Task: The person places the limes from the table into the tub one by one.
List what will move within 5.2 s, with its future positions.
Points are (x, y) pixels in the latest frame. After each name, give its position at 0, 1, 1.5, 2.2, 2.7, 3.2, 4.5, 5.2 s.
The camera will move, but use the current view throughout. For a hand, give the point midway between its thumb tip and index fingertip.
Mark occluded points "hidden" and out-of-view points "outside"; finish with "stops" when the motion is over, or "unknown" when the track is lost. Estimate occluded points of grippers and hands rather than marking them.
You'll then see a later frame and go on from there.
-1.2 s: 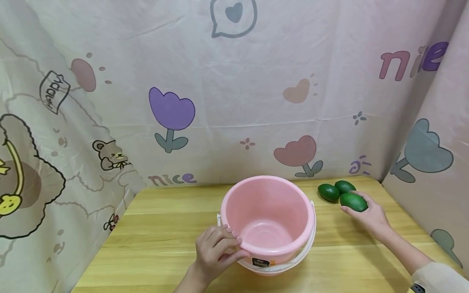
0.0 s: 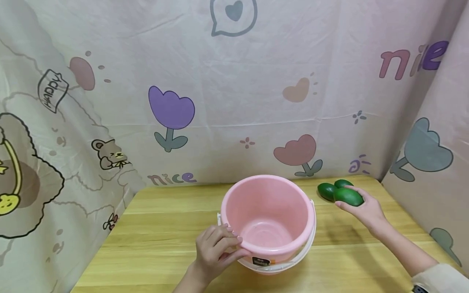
green lime: (349, 197) (336, 195) (333, 191) (326, 185) (318, 182) (309, 186) (270, 182) (254, 240)
right hand: (340, 195) (326, 193) (323, 190) (317, 186) (308, 183) (297, 186) (258, 186) (256, 182)

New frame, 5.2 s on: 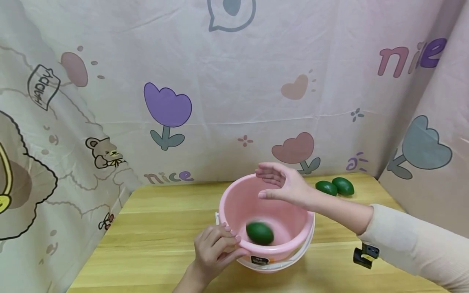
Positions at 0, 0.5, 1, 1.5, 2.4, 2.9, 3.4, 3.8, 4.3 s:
right hand: (254, 181) (256, 180) (258, 178) (264, 174) (271, 167) (275, 165) (282, 160) (287, 158) (295, 154)

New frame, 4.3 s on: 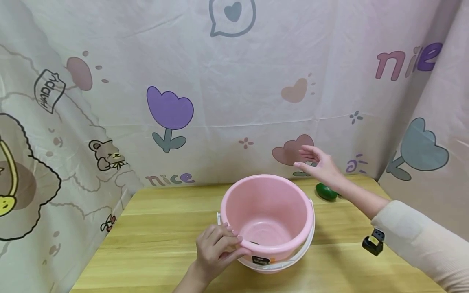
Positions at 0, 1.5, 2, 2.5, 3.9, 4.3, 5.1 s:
right hand: (295, 156) (317, 159) (322, 160) (325, 164) (319, 177) (318, 183) (315, 188)

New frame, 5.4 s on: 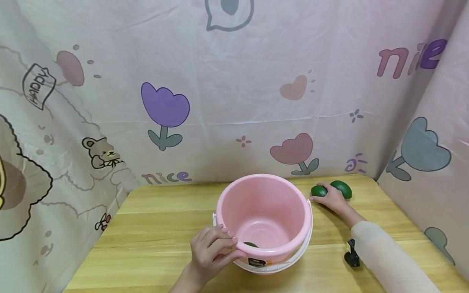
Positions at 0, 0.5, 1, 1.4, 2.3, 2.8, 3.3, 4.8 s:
green lime: (321, 192) (320, 193) (320, 194) (321, 195) (320, 201) (321, 205) (322, 208) (323, 224)
right hand: (312, 191) (311, 194) (312, 196) (313, 196) (312, 202) (313, 205) (313, 210) (313, 227)

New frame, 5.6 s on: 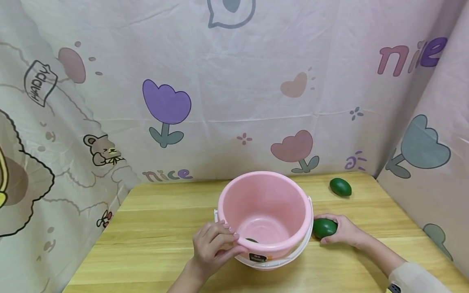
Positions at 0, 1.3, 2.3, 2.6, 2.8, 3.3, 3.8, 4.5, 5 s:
green lime: (325, 228) (327, 226) (327, 226) (328, 223) (329, 222) (330, 220) (333, 216) (334, 213) (335, 208)
right hand: (315, 232) (317, 229) (318, 229) (319, 227) (320, 225) (322, 223) (323, 219) (324, 216) (325, 211)

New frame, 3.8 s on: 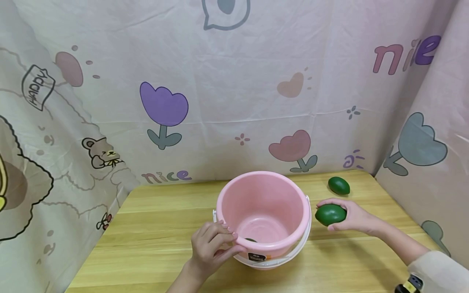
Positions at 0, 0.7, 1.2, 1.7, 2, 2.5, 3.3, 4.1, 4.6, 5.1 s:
green lime: (331, 215) (332, 211) (333, 207) (334, 203) (335, 202) (339, 201) (341, 196) (337, 195) (328, 198) (320, 198)
right hand: (322, 218) (322, 215) (323, 210) (324, 206) (325, 205) (328, 205) (330, 200) (327, 199) (318, 204) (310, 205)

